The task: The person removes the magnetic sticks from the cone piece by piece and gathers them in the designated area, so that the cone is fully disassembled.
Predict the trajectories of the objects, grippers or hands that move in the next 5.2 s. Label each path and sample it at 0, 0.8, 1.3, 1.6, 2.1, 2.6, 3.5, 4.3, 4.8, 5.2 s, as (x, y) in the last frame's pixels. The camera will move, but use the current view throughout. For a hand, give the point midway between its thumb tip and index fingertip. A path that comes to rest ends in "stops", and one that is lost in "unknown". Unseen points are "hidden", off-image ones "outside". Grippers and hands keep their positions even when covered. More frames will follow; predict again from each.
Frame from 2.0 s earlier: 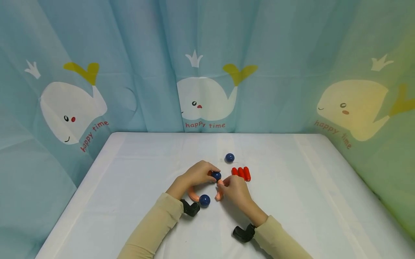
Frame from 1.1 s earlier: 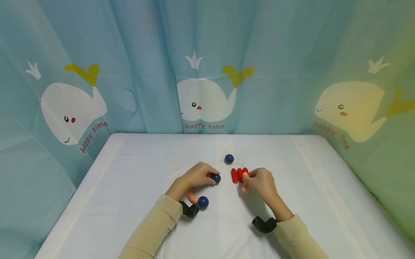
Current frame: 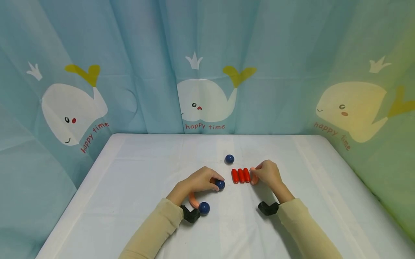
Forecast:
dark blue magnetic ball: (220, 185) (220, 184) (219, 185) (220, 186) (226, 186) (232, 173) (241, 159) stops
dark blue magnetic ball: (204, 208) (204, 208) (201, 205) (200, 204) (200, 204) (198, 205) (198, 205) (198, 205) stops
left hand: (230, 186) (214, 180) (216, 178) (217, 178) (218, 178) (217, 178) (216, 179) (216, 177) (205, 179) (209, 178)
right hand: (262, 172) (238, 173) (227, 184) (226, 186) (230, 186) (239, 173) (248, 159) (246, 158) (238, 160) (230, 171)

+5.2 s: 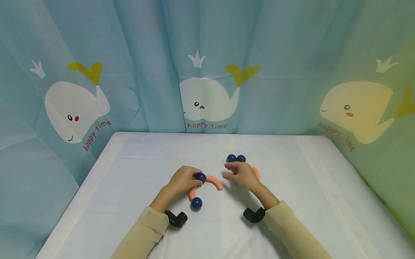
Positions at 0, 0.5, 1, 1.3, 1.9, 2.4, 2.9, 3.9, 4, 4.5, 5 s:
curved peach magnetic stick: (215, 181) (215, 181) (215, 181) (217, 182) (235, 175) (253, 171) (266, 173) (265, 175) stops
left hand: (210, 178) (213, 178) (213, 179) (214, 180) (213, 180) (214, 180) (213, 180) (213, 180) (214, 181) (210, 179) (205, 188)
right hand: (232, 171) (223, 180) (221, 182) (223, 182) (240, 174) (260, 170) (273, 173) (272, 173) (272, 174) (272, 172) (259, 168)

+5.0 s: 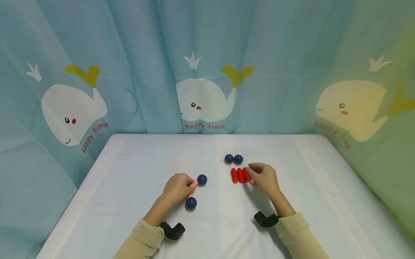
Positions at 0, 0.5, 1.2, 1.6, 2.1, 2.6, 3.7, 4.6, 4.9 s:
dark blue magnetic ball: (202, 179) (209, 182) (212, 183) (212, 183) (236, 168) (251, 160) (248, 160) stops
curved peach magnetic stick: (193, 188) (198, 184) (201, 184) (201, 184) (201, 184) (201, 184) (201, 184) (202, 184) (206, 182)
dark blue magnetic ball: (191, 204) (189, 200) (192, 199) (192, 199) (192, 199) (192, 199) (192, 199) (193, 194) (195, 190)
left hand: (203, 188) (209, 183) (211, 182) (213, 182) (211, 182) (211, 183) (210, 182) (202, 196) (205, 190)
right hand: (256, 168) (233, 178) (218, 183) (219, 184) (243, 169) (258, 161) (256, 159) (237, 165) (227, 175)

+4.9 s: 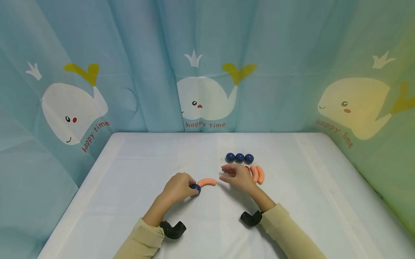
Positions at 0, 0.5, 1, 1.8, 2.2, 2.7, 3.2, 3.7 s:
curved peach magnetic stick: (207, 181) (210, 180) (213, 180) (258, 169) (269, 169) (269, 173) (266, 174) (266, 174)
dark blue magnetic ball: (196, 189) (198, 184) (202, 185) (210, 171) (216, 164) (219, 159) (221, 158) (222, 157)
left hand: (206, 190) (209, 183) (211, 184) (220, 171) (226, 164) (228, 159) (230, 157) (231, 156)
right hand: (229, 173) (219, 180) (219, 181) (265, 167) (277, 169) stops

